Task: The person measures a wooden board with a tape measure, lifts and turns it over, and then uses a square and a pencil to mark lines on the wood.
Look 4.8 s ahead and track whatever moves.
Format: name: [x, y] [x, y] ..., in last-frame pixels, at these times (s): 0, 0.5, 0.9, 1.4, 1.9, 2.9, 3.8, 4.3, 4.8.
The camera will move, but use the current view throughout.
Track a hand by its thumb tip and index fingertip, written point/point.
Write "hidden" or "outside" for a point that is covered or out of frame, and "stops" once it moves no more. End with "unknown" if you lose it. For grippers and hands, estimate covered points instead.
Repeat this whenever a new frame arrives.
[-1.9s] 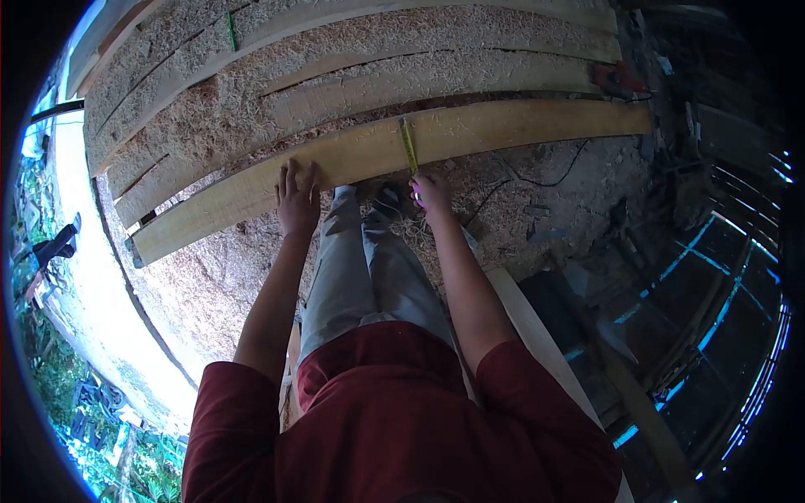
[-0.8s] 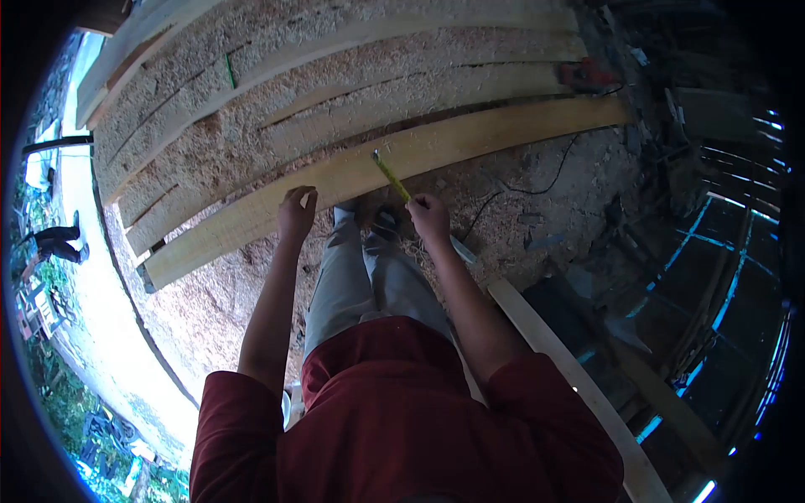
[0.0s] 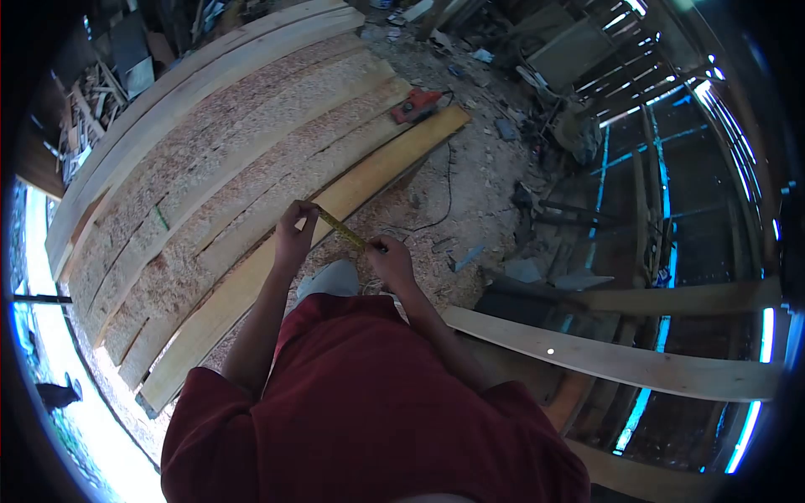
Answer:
purple tape measure: [380, 248] [422, 198] [465, 158] [520, 127] [501, 138] stops
left hand: [316, 210]/[314, 208] [388, 162]/[385, 161] [412, 85]/[410, 87] [457, 68]/[455, 71] [448, 121]/[443, 124] [464, 109]/[462, 98] [461, 107]/[460, 98] [461, 108]/[461, 98] [448, 127]/[442, 115]
right hand: [368, 248]/[371, 245] [415, 196]/[415, 197] [460, 154]/[459, 157] [518, 123]/[517, 127] [499, 135]/[499, 138] [492, 139]/[493, 142] stops

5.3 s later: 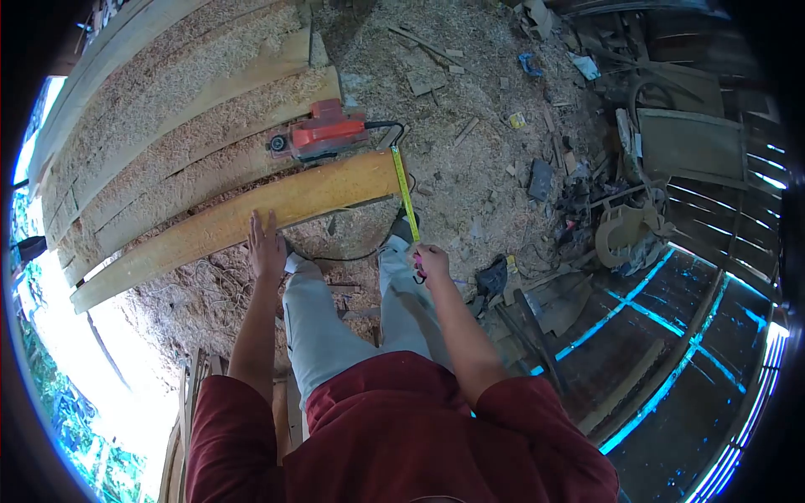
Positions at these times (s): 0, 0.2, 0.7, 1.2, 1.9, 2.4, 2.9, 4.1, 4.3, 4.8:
long yellowish wooden board: [195, 236] [195, 236] [195, 236] [195, 236] [195, 236] [195, 236] [195, 236] [195, 236] [195, 236] [190, 258]
purple tape measure: [419, 260] [419, 262] [370, 263] [268, 222] [388, 183] [359, 197] [215, 145] [191, 134] stops
left hand: [279, 235]/[271, 210] [267, 243]/[266, 214] [193, 278]/[192, 267] [219, 374]/[222, 372] [310, 362]/[319, 358] [335, 379]/[341, 376] [258, 354]/[263, 352] [379, 401]/[381, 391] [362, 419]/[362, 409] [372, 244]/[373, 233]
right hand: [417, 243]/[416, 251] [416, 245]/[413, 254] [354, 251]/[353, 257] [239, 223]/[238, 223] [379, 178]/[370, 179] [342, 196]/[344, 198] [197, 152]/[203, 140] [355, 198]/[345, 177] [394, 193]/[380, 158] [385, 178]/[383, 168]

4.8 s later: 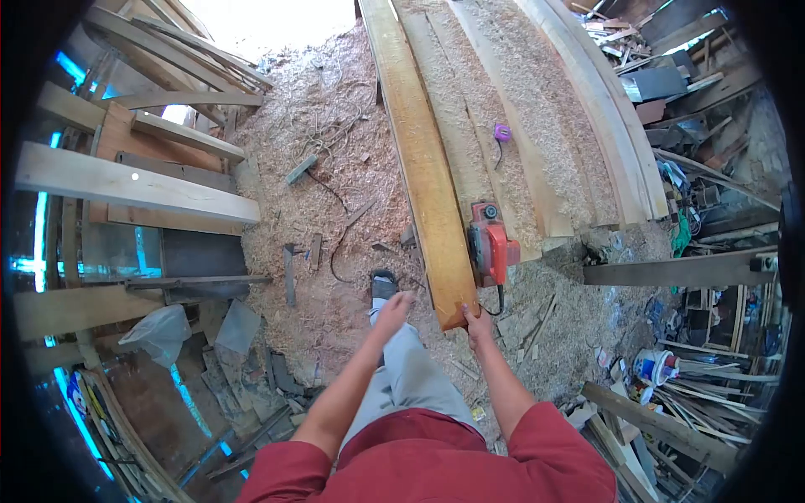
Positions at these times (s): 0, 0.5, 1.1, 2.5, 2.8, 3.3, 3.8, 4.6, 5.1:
long yellowish wooden board: [410, 116] [467, 101] hidden hidden hidden hidden hidden hidden hidden
left hand: [407, 294]/[412, 295] [464, 319]/[467, 283] [768, 218]/[727, 86] [124, 269]/outside unknown
right hand: [462, 305]/[465, 303] [541, 350]/[539, 308] unknown

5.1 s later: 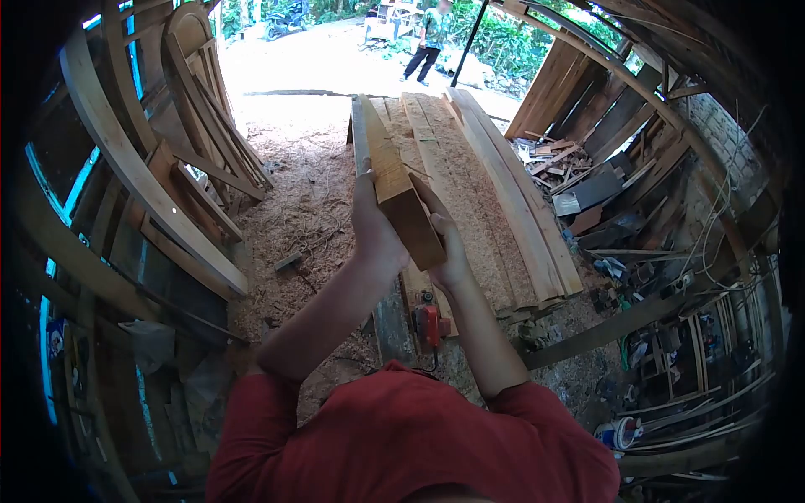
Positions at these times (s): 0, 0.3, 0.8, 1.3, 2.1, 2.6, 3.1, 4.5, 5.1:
long yellowish wooden board: [381, 148] [377, 149] [390, 165] [386, 192] [386, 203] [381, 227] [380, 242] [377, 226] [377, 226]
left hand: [370, 174]/[402, 166] [361, 191]/[391, 173] [389, 244]/[402, 222] [401, 291]/[399, 279] [398, 304]/[390, 291] [393, 328]/[387, 319] [389, 347]/[379, 334] [341, 316]/[340, 313] [259, 325]/[260, 326]
right hand: [433, 217]/[412, 181] [452, 205]/[413, 188] [459, 232]/[438, 220] [445, 292]/[438, 275] [437, 297]/[433, 287] [419, 328]/[418, 318] [413, 333]/[412, 329] [389, 313]/[390, 299] [303, 308]/[301, 305]

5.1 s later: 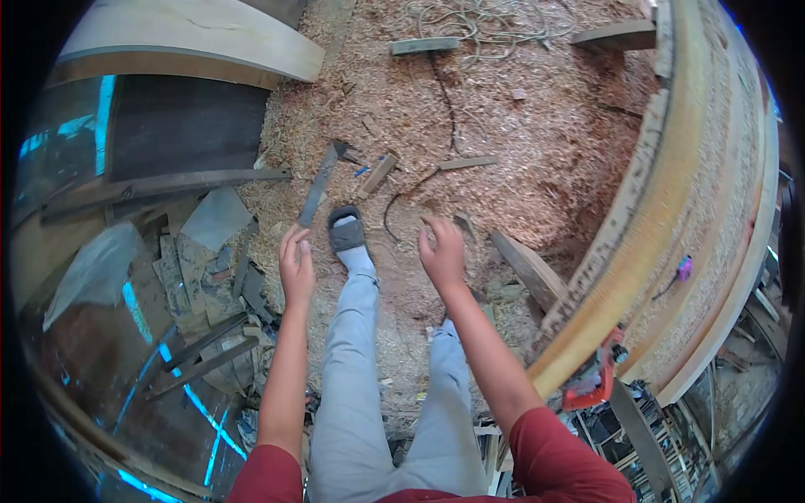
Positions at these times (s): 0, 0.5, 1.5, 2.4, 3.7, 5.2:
metal try square: [321, 179] [339, 157] [300, 147] [663, 61] [665, 74] [662, 70]
blue pencil: [361, 170] [357, 173] [539, 182] [719, 126] [698, 92] [694, 86]
left hand: [302, 242]/[304, 233] [334, 155]/[336, 142] [262, 111]/[257, 102] [685, 21]/[677, 13] [697, 57]/[691, 49] [694, 56]/[688, 49]
right hand: [423, 232]/[423, 220] [363, 170]/[363, 165] [551, 184]/[554, 183] [731, 120]/[726, 115] [706, 79]/[709, 86] [703, 74]/[707, 82]

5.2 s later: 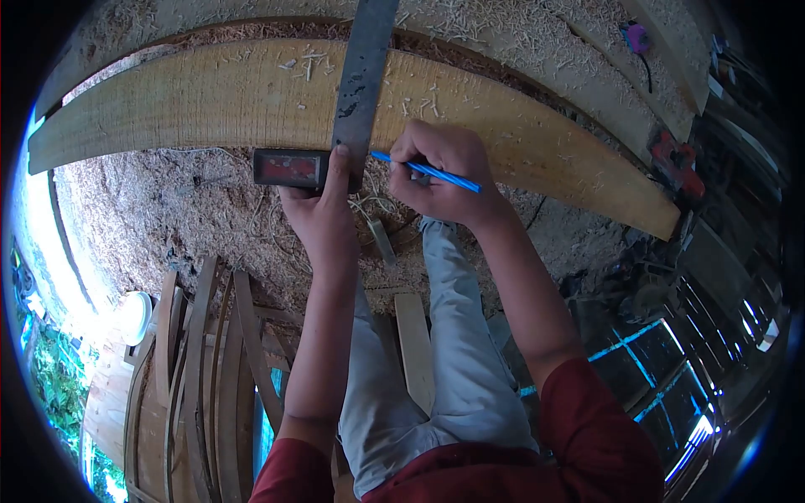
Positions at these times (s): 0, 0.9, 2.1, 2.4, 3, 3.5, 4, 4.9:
metal try square: [356, 107] [356, 103] [357, 101] [358, 99] [359, 97] [360, 76] [365, 67] [354, 67]
blue pencil: [425, 170] [428, 164] [422, 158] [417, 162] [422, 147] [421, 161] [436, 129] hidden
right hand: [394, 171]/[409, 164] [393, 162]/[411, 157] [390, 158]/[406, 150] [386, 159]/[403, 153] [385, 155]/[402, 150] [395, 166]/[410, 150] [408, 124]/[425, 122] unknown

